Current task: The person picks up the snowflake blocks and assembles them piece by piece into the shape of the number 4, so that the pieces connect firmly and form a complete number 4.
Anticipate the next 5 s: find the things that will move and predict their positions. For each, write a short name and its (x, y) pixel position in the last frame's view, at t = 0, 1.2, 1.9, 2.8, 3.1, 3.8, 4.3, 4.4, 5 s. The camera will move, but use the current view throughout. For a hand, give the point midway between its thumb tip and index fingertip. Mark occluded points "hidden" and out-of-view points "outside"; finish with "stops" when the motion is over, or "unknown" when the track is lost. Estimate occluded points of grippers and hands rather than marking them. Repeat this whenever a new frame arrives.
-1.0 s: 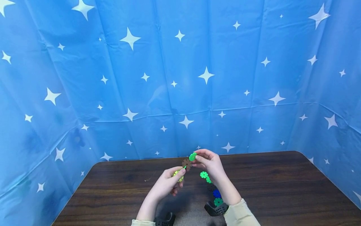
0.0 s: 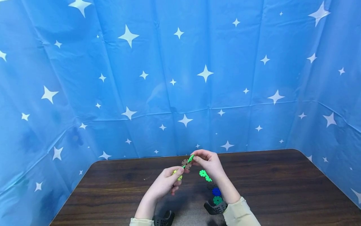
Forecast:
dark green snowflake block: hidden hidden (237, 201) (235, 199) (236, 199) (205, 159) (199, 153) (198, 153) (194, 155)
right hand: (187, 153) (193, 155) (224, 188) (228, 194) (228, 192) (199, 153) (194, 147) (193, 147) (190, 149)

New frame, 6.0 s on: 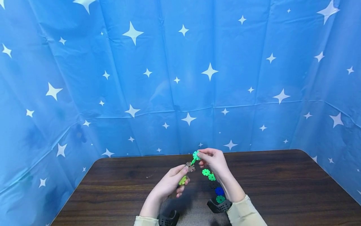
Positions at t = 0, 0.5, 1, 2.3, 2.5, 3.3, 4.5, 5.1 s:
multicolored snowflake block assembly: (185, 176) (186, 176) (185, 182) (179, 152) (177, 153) (174, 157) stops
light green snowflake block: (193, 161) (193, 162) (199, 172) (187, 162) (182, 164) (174, 172) stops
dark green snowflake block: (197, 155) (196, 156) (203, 168) (191, 167) (185, 171) (174, 179) stops
left hand: (186, 166) (187, 166) (185, 165) (168, 149) stops
right hand: (192, 150) (192, 151) (196, 163) (188, 162) (182, 165) (172, 174) (197, 169) (218, 179)

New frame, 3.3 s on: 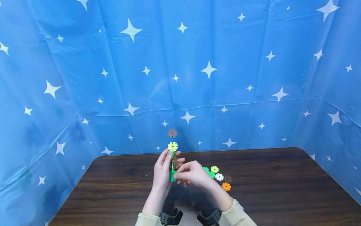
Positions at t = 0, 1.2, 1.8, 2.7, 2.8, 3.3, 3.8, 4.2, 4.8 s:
light green snowflake block: hidden (230, 200) (230, 200) (229, 200) (229, 200) (229, 199) (219, 186) (192, 168) (180, 169)
right hand: (171, 172) (196, 167) (216, 177) (222, 193) (222, 194) (223, 193) (211, 178) (188, 161) (177, 162)

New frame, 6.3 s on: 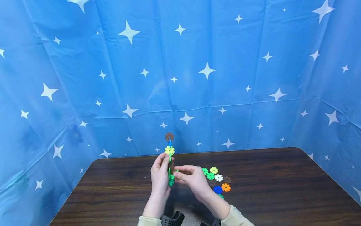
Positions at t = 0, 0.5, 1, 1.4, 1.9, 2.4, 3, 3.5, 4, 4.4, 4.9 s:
right hand: (171, 166) (171, 166) (172, 167) (172, 164) (171, 167) (181, 160) (212, 163) (218, 169) (219, 174) (220, 175) (218, 170)

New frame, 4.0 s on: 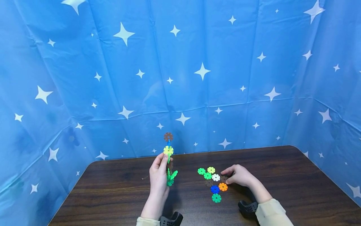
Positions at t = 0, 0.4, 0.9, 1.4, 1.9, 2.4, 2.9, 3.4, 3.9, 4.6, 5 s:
brown snowflake block: (224, 179) (224, 179) (223, 176) (197, 162) (183, 165) (180, 168) (180, 168) (179, 169) stops
right hand: (216, 174) (217, 175) (215, 169) (192, 157) (180, 159) (178, 162) (178, 162) (177, 164) stops

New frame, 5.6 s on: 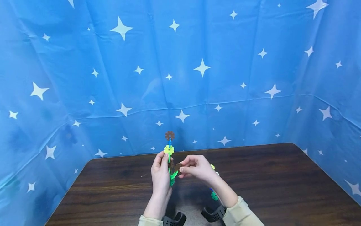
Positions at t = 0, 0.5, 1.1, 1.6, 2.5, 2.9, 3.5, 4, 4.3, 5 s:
orange snowflake block: (223, 185) (223, 185) (223, 185) (223, 185) (223, 185) (222, 184) (220, 179) (203, 161) (193, 157) (186, 162)
right hand: (177, 164) (181, 161) (206, 167) (214, 172) (215, 180) (215, 179) (212, 171) (196, 155) (189, 150) (183, 155)

